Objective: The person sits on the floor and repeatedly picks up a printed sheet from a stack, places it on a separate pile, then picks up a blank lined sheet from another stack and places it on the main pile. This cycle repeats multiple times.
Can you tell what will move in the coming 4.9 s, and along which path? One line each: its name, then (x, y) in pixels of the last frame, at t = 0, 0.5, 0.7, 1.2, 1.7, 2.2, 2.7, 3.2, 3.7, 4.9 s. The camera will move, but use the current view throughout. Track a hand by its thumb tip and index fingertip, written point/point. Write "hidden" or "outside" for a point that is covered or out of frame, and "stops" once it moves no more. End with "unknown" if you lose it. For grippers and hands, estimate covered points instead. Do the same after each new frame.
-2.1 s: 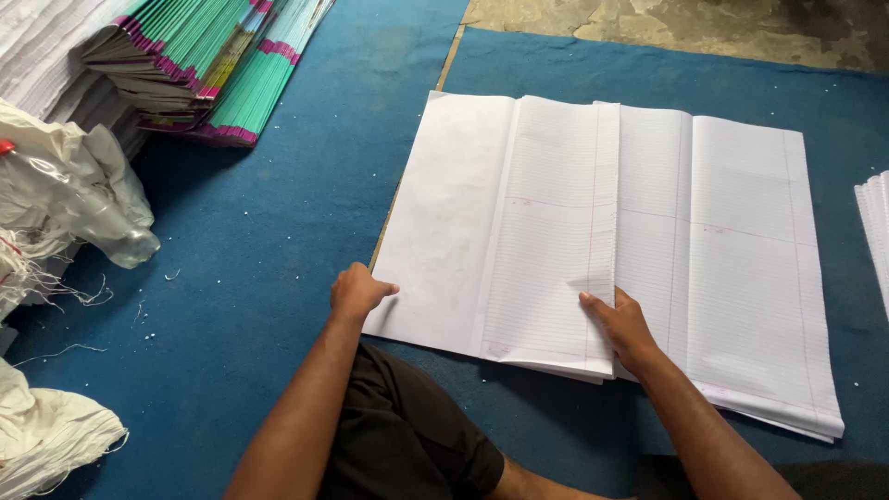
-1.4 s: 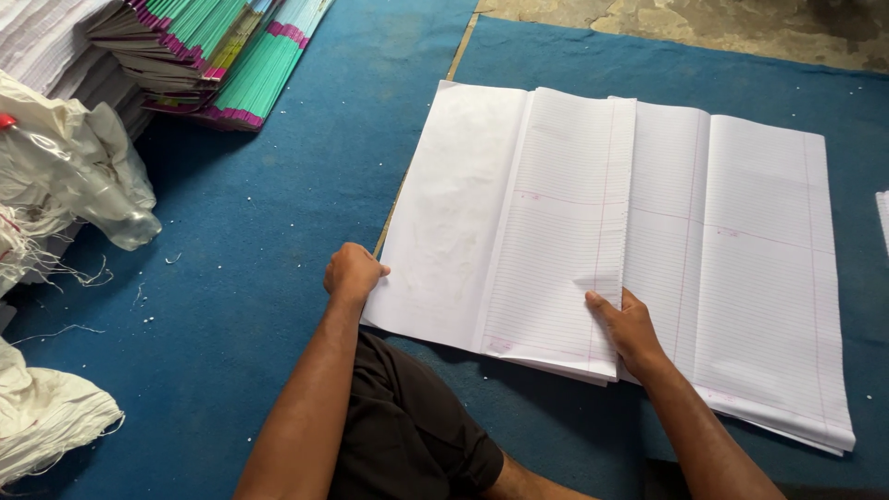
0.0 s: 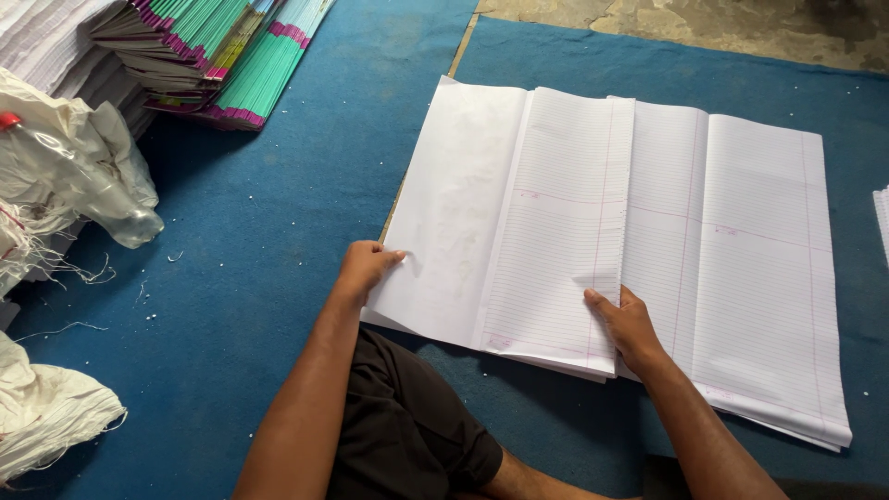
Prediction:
illustrated printed cover sheet: (486, 222) (484, 219) (494, 217) (513, 221) (556, 218) (563, 225) (564, 228) (551, 214) (545, 208) (587, 186)
folded bundle of lined sheets: (561, 228) (560, 223) (560, 224) (574, 228) (597, 291) hidden hidden hidden hidden hidden
large white cover sheet: hidden (459, 216) (459, 216) (459, 216) (459, 216) (459, 216) (459, 216) (452, 199) (446, 195) (469, 214)
left hand: (404, 254)/(397, 261) (439, 236)/(440, 233) (460, 235)/(466, 233) (510, 251)/(514, 244) (548, 248)/(562, 273) (490, 267)/(489, 267) (511, 265)/(517, 275) (491, 236)/(499, 246) (481, 227)/(490, 239) (529, 210)/(541, 218)
right hand: (589, 293)/(592, 295) (588, 290)/(591, 290) (588, 291)/(590, 288) (588, 292)/(588, 290) (589, 291)/(589, 292) (610, 273)/(597, 284) (596, 287)/(594, 293) (618, 275)/(592, 291) (624, 274)/(592, 292) (647, 266)/(598, 267)

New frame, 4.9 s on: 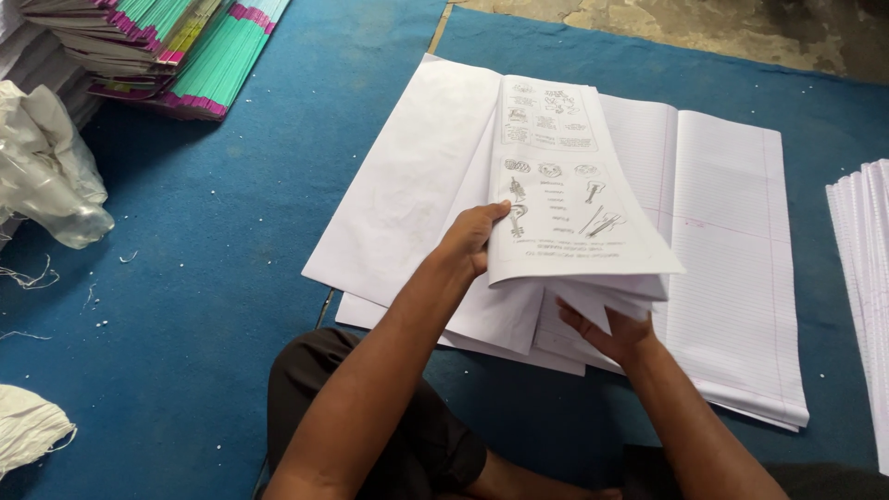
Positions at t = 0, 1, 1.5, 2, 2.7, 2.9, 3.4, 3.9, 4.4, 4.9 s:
illustrated printed cover sheet: (563, 181) (560, 200) (553, 211) (557, 212) (560, 191) (561, 163) (594, 112) (595, 89) (606, 73) (591, 92)
left hand: (506, 204)/(518, 212) (495, 261)/(509, 296) (504, 267)/(509, 270) (509, 267)/(512, 267) (499, 200)/(506, 201) (505, 157)/(510, 159) (527, 118)/(537, 114) (510, 110)/(522, 105) (513, 117)/(520, 109) (499, 159)/(504, 155)
right hand: (621, 259)/(573, 261) (610, 269)/(606, 257) (591, 288)/(596, 285) (598, 277)/(592, 286) (596, 280)/(598, 258) (596, 272)/(596, 251) (616, 200)/(617, 175) (634, 122)/(629, 87) (641, 90)/(656, 65) (609, 134)/(617, 113)

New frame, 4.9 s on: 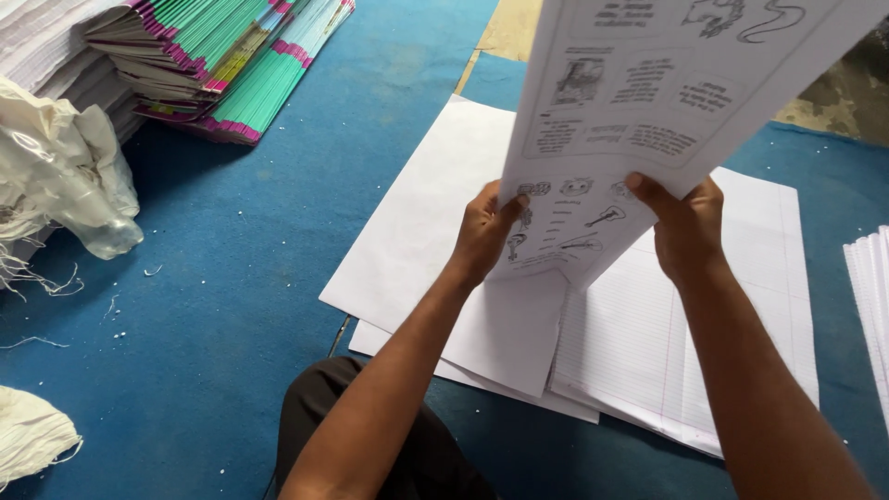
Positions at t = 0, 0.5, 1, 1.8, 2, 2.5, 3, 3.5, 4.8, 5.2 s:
illustrated printed cover sheet: (614, 139) (617, 133) (577, 129) (579, 126) (580, 122) (542, 97) (428, 129) (325, 185) (294, 206) (290, 207)
large white cover sheet: (442, 239) (442, 239) (442, 239) (442, 239) (442, 239) (442, 239) (442, 239) (442, 239) (442, 239) (415, 206)
left hand: (522, 195)/(527, 191) (528, 201)/(538, 196) (502, 206)/(500, 204) (500, 216)/(505, 216) (499, 210)/(506, 207) (469, 167)/(475, 159) (368, 179)/(371, 169) (268, 227)/(270, 222) (259, 249)/(251, 236) (363, 245)/(343, 227)
right hand: (630, 179)/(638, 159) (638, 175)/(648, 153) (601, 204)/(606, 184) (588, 212)/(586, 204) (587, 212)/(587, 204) (544, 212)/(546, 198) (426, 220)/(432, 207) (321, 255)/(332, 244) (315, 266)/(334, 225) (430, 251)/(437, 224)

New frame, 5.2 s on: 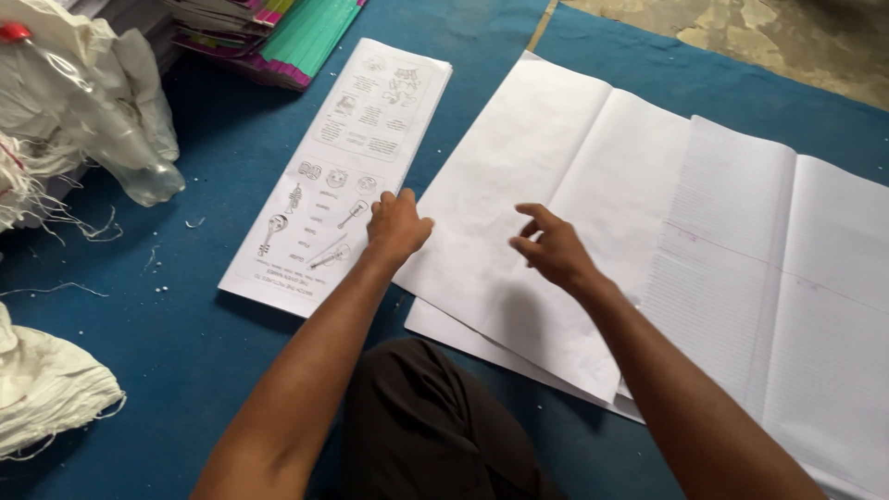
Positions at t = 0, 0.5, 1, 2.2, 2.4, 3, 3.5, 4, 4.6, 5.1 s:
large white cover sheet: (553, 201) (574, 211) (582, 221) (586, 242) (591, 244) (609, 242) stops
creased set of lined sheets: (775, 294) (775, 294) (775, 294) (792, 307) (794, 307) (789, 306) (802, 301) (798, 303) (796, 302) (787, 305)
left hand: (431, 223)/(409, 201) (447, 239)/(411, 215) (451, 243)/(409, 231) (456, 279)/(443, 269) (459, 277)/(445, 267) (472, 247)/(450, 211) (635, 349)/(619, 348) (648, 375)/(636, 357) (645, 372)/(634, 355) (649, 357)/(638, 355)
right hand: (510, 240)/(518, 210) (616, 335)/(622, 294) (646, 418)/(628, 346) (691, 389)/(691, 353) (679, 404)/(674, 356) (671, 431)/(667, 365) (681, 426)/(684, 401) (672, 416)/(675, 400) (679, 404)/(673, 397) (681, 393)/(684, 389)

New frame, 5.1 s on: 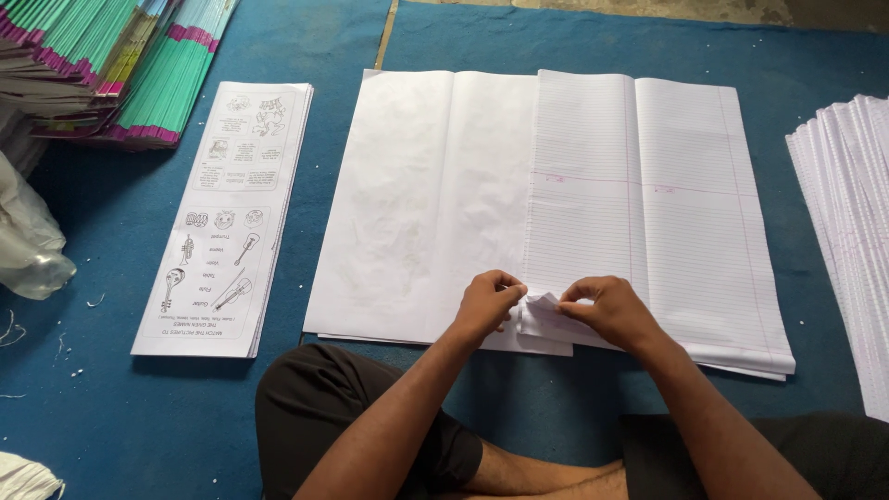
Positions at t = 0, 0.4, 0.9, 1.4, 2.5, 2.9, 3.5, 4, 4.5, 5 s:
creased set of lined sheets: (643, 211) (647, 204) (654, 195) (631, 199) (629, 203) (632, 204) (631, 202) (627, 200) (590, 199) (589, 200)
folded section of lined paper: hidden hidden hidden hidden outside outside outside (800, 139) (732, 159) (701, 203)
left hand: (524, 288)/(520, 290) (537, 262)/(528, 277) (559, 249)/(534, 229) (543, 243)/(537, 251) (540, 245)/(535, 254) (543, 246)/(537, 254) (544, 245)/(539, 254) (537, 243)/(534, 252) stops
right hand: (558, 309)/(563, 306) (573, 285)/(581, 287) (588, 288)/(599, 299) (680, 253)/(700, 252) outside outside outside (842, 91)/(852, 87) (761, 120)/(763, 129) (743, 185)/(754, 190)

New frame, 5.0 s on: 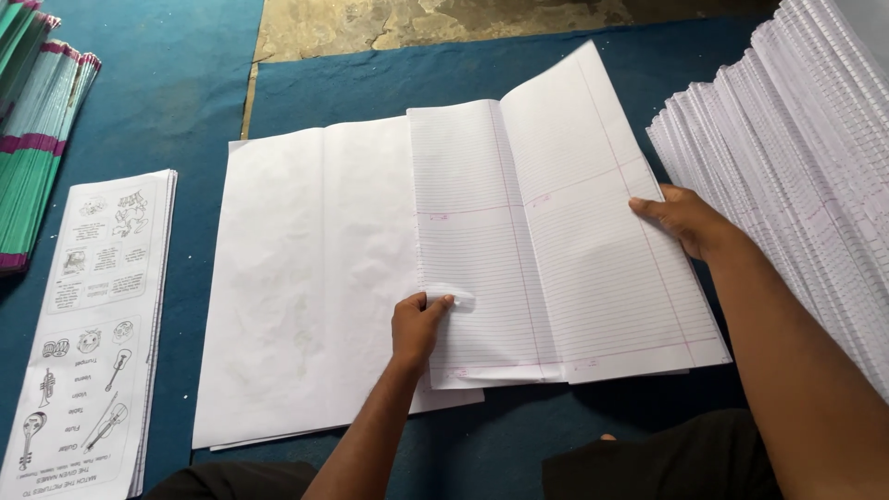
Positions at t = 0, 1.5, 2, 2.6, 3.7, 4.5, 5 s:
creased set of lined sheets: (493, 243) (495, 238) (495, 237) (494, 236) (524, 213) (589, 231) (584, 231)
left hand: (450, 297)/(450, 305) (453, 296)/(453, 305) (453, 295)/(453, 306) (453, 297)/(453, 307) (563, 275)/(559, 280) (552, 317)/(549, 313) (575, 316)/(571, 310)
right hand: (630, 202)/(643, 200) (632, 228)/(645, 211) (631, 229)/(646, 211) (630, 229)/(650, 207) (554, 224)/(581, 244) (647, 270)/(662, 266) (638, 276)/(655, 269)

